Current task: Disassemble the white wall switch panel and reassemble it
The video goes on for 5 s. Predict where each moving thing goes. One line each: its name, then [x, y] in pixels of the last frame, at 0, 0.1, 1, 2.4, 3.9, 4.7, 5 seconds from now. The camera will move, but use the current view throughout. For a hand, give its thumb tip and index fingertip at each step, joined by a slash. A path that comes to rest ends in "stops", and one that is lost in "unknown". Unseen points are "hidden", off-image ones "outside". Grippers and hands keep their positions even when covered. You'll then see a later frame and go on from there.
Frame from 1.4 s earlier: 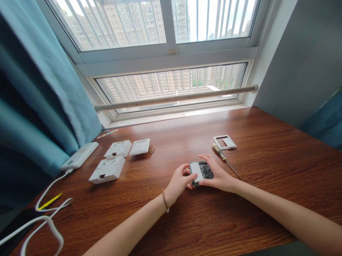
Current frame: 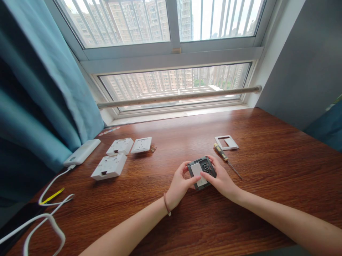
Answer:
white rocker button: [230, 142] [230, 142] [230, 142] [230, 142] [231, 142] [214, 157] [204, 167]
left hand: [201, 176]/[195, 165] [201, 176]/[195, 165] [203, 180]/[196, 168] [194, 168]/[191, 165] [192, 167]/[191, 165] [194, 168]/[189, 164] [196, 168]/[190, 164]
right hand: [203, 173]/[205, 158] [202, 173]/[205, 158] [201, 177]/[205, 166] [203, 171]/[202, 159] [230, 150]/[228, 137] [213, 165]/[213, 142] [203, 178]/[202, 152]

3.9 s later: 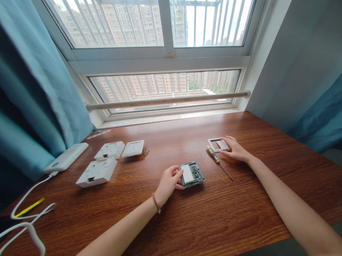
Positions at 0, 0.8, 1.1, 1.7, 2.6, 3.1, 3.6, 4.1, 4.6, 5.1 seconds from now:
dark grey switch mechanism base: [192, 174] [192, 175] [191, 176] [191, 177] [188, 179] [190, 183] [189, 182] [189, 182] [189, 183] [192, 177]
white rocker button: [187, 174] [187, 173] [187, 174] [186, 174] [184, 179] [185, 182] [184, 182] [183, 182] [184, 182] [187, 176]
white rocker button: [223, 144] [206, 159] [196, 169] [194, 170] [193, 178] [194, 181] [194, 181] [193, 180] [193, 181] [196, 174]
left hand: [185, 170]/[184, 168] [186, 171]/[182, 167] [188, 171]/[183, 167] [190, 175]/[181, 169] [189, 174]/[177, 170] [190, 177]/[179, 172] [189, 175]/[178, 172] [189, 176]/[178, 173] [189, 176]/[178, 173] [190, 174]/[181, 168]
right hand: [221, 152]/[220, 139] [205, 168]/[206, 144] [195, 181]/[194, 155] [197, 167]/[197, 162] [193, 173]/[192, 171] [194, 174]/[194, 174] [193, 177]/[192, 174] [192, 186]/[192, 173] [194, 173]/[194, 173] [196, 169]/[195, 165]

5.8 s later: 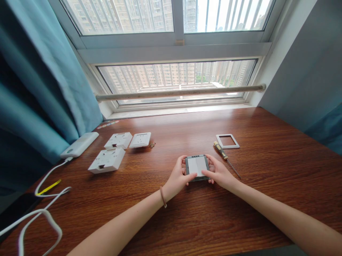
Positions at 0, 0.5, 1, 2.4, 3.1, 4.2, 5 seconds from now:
dark grey switch mechanism base: [197, 168] [196, 168] [196, 168] [197, 165] [201, 175] [198, 178] [194, 161]
white rocker button: [192, 166] [192, 167] [191, 167] [192, 163] [191, 171] [192, 178] [189, 160]
white rocker button: [201, 166] [201, 166] [200, 166] [204, 163] [209, 168] [208, 173] [199, 159]
left hand: [197, 174]/[188, 158] [195, 171]/[188, 158] [195, 171]/[188, 158] [193, 163]/[186, 152] [189, 166]/[183, 151] [192, 178]/[179, 152] [190, 159]/[185, 150]
right hand: [202, 171]/[202, 157] [202, 173]/[202, 156] [202, 173]/[202, 156] [204, 171]/[202, 151] [217, 179]/[206, 152] [210, 191]/[204, 152] [202, 156]/[196, 155]

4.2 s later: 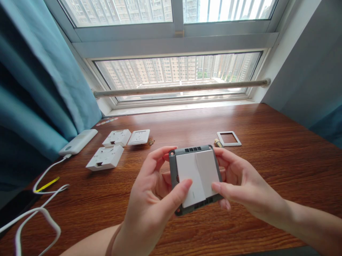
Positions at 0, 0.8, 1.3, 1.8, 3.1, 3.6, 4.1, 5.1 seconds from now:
dark grey switch mechanism base: [196, 179] [194, 159] [197, 164] [197, 164] [197, 168] hidden hidden hidden
white rocker button: [189, 179] [188, 159] [191, 163] [191, 162] [193, 160] [191, 161] [191, 162] [192, 168]
white rocker button: [207, 174] [199, 157] [200, 161] [200, 161] [201, 159] [200, 161] [201, 161] [201, 167]
white square switch frame: [229, 139] [229, 139] [229, 139] [229, 139] [202, 155] [196, 161] [196, 162] [197, 168]
left hand: [190, 179]/[176, 150] [189, 157]/[184, 148] [195, 164]/[189, 153] [193, 163]/[189, 155] [184, 155]/[183, 147] [195, 169]/[189, 151] [187, 156]/[185, 155] [188, 157]/[187, 160]
right hand: [209, 193]/[203, 150] [202, 154]/[196, 153] [203, 155]/[200, 160] [207, 149]/[204, 152] [202, 167]/[203, 141] [196, 175]/[197, 149] [201, 155]/[201, 151] [203, 154]/[202, 159]

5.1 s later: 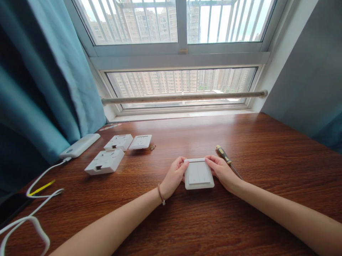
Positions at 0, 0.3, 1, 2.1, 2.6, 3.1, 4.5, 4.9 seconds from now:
white rocker button: [193, 173] [194, 176] [194, 171] [192, 156] [191, 154] [190, 155] [128, 161] [127, 161]
white rocker button: [204, 172] [204, 175] [204, 172] [202, 156] [200, 155] [200, 155] [138, 159] [136, 160]
white square switch frame: [199, 174] [199, 177] [199, 172] [197, 158] [196, 156] [195, 156] [133, 161] [131, 161]
left hand: [190, 161]/[188, 164] [192, 162]/[189, 168] [192, 160]/[191, 165] [190, 160]/[188, 159] [190, 160]/[189, 158] [190, 162]/[188, 157] [124, 169]/[126, 165] [122, 174]/[123, 170]
right hand: [205, 158]/[204, 164] [204, 161]/[204, 166] [206, 158]/[206, 163] [206, 157]/[204, 155] [204, 161]/[203, 157] [202, 165]/[202, 157] [200, 172]/[198, 165] [200, 172]/[198, 164]

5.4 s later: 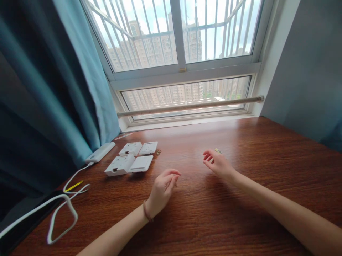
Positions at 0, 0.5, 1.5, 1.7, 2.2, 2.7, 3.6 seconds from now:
screwdriver with yellow-black handle: [219, 151] [221, 158] [182, 159] [168, 154] [161, 155] stops
left hand: [177, 177]/[179, 187] [189, 181]/[199, 174] [183, 169]/[182, 169] [170, 160]/[167, 161] [164, 160]/[161, 161] [163, 160]/[161, 162] [165, 157]/[161, 159]
right hand: [204, 161]/[204, 158] [224, 159]/[222, 160] [207, 173]/[198, 169] stops

